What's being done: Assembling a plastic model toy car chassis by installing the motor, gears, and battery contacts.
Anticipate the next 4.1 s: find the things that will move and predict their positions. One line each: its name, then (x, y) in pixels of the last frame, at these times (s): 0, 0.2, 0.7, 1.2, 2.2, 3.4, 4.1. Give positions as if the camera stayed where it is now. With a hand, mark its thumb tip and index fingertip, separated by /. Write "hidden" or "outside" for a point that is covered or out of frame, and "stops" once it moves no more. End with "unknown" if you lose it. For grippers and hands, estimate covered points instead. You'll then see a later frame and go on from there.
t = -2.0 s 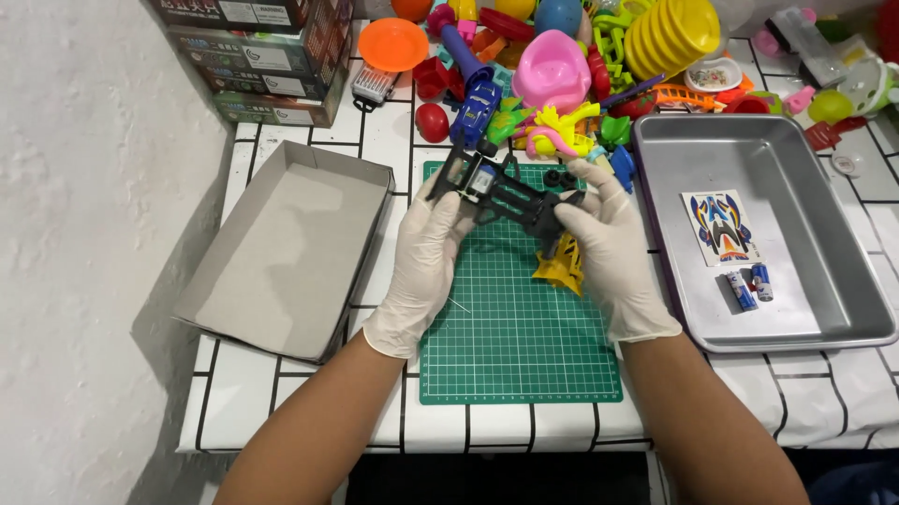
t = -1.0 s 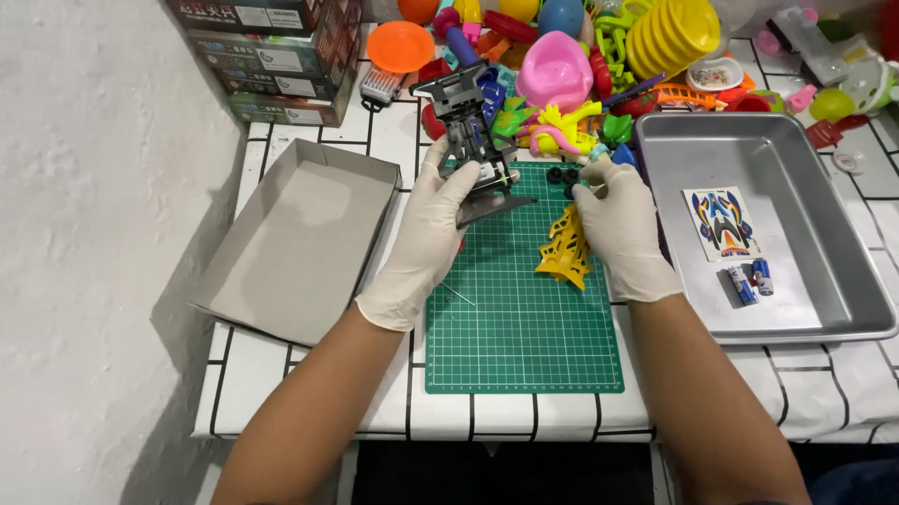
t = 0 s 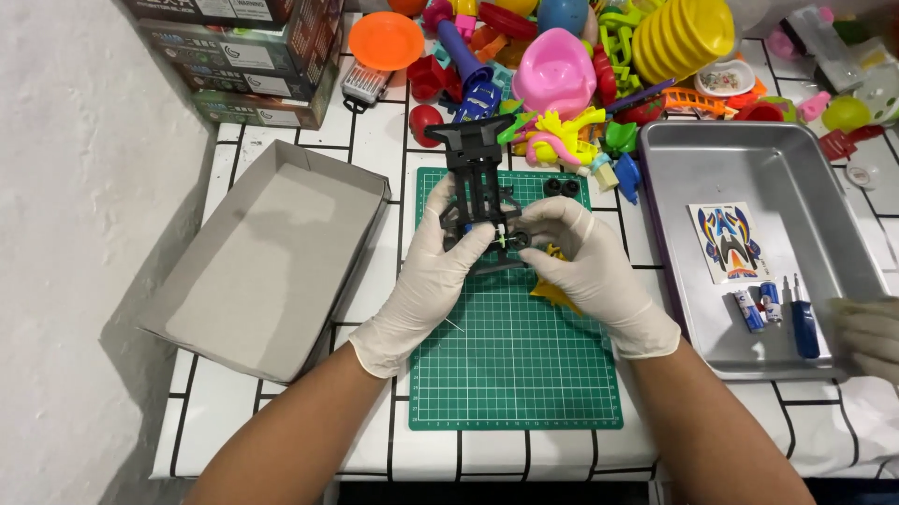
left hand: (487, 226)/(467, 176) (487, 225)/(469, 175) (490, 228)/(473, 175) (495, 229)/(474, 174) (488, 227)/(464, 171) (491, 221)/(480, 184) (496, 225)/(484, 190)
right hand: (515, 255)/(521, 216) (516, 256)/(529, 213) (516, 257)/(529, 219) (519, 256)/(534, 221) (520, 245)/(525, 226) (550, 212)/(553, 202) (554, 225)/(544, 209)

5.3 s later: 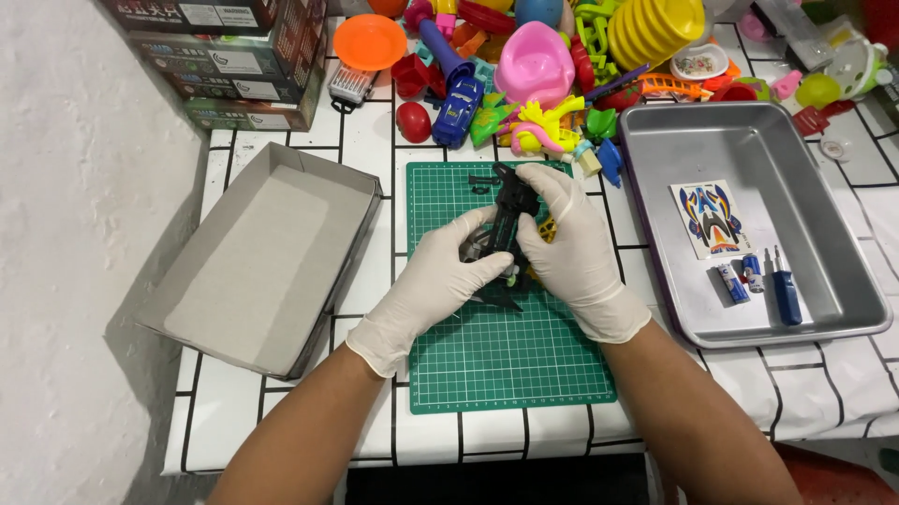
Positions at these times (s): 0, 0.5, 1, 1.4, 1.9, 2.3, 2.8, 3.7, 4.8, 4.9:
black toy car chassis: (504, 233) (504, 235) (498, 234) (502, 237) (501, 228) (500, 220) (494, 214) (504, 207) stops
blue and white AA battery: (732, 282) (732, 282) (702, 259) (672, 237) (623, 200) (525, 196) (497, 207) (501, 201) stops
left hand: (517, 257)/(503, 211) (522, 262)/(508, 218) (499, 247)/(486, 207) (498, 249)/(486, 206) (498, 248)/(491, 200) (498, 244)/(492, 194) (506, 245)/(490, 190) (499, 249)/(490, 182) stops
right hand: (525, 216)/(517, 166) (522, 212)/(519, 167) (730, 250)/(722, 263) (726, 284)/(726, 280) (627, 199)/(635, 158) (523, 209)/(540, 188) (493, 230)/(504, 215) (501, 226)/(534, 155) (499, 227)/(514, 192) (498, 226)/(511, 192)

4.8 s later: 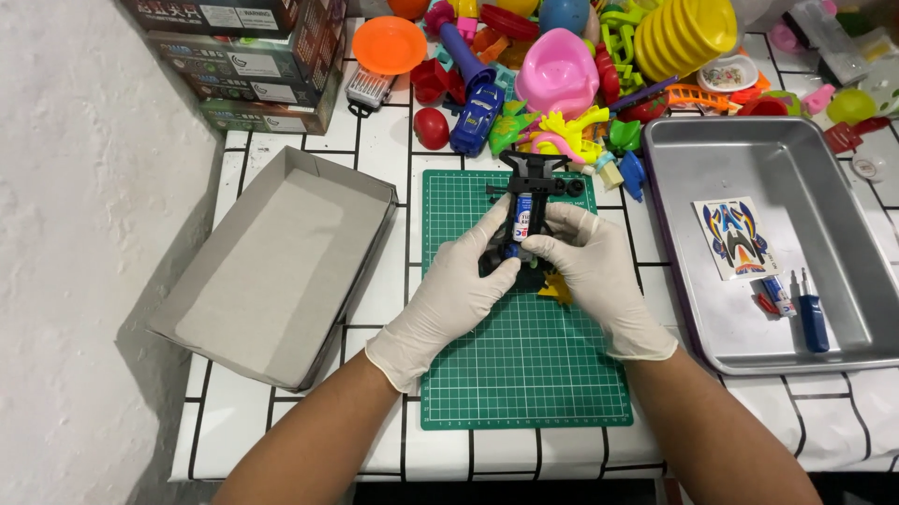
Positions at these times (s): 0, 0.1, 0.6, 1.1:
blue and white AA battery: (523, 217) (523, 219) (522, 218) (504, 226)
left hand: (516, 264)/(509, 197) (516, 265)/(508, 197) (516, 261)/(511, 194) (507, 234)/(511, 215)
right hand: (516, 242)/(532, 205) (515, 240)/(530, 205) (517, 238)/(528, 210) (511, 252)/(515, 217)

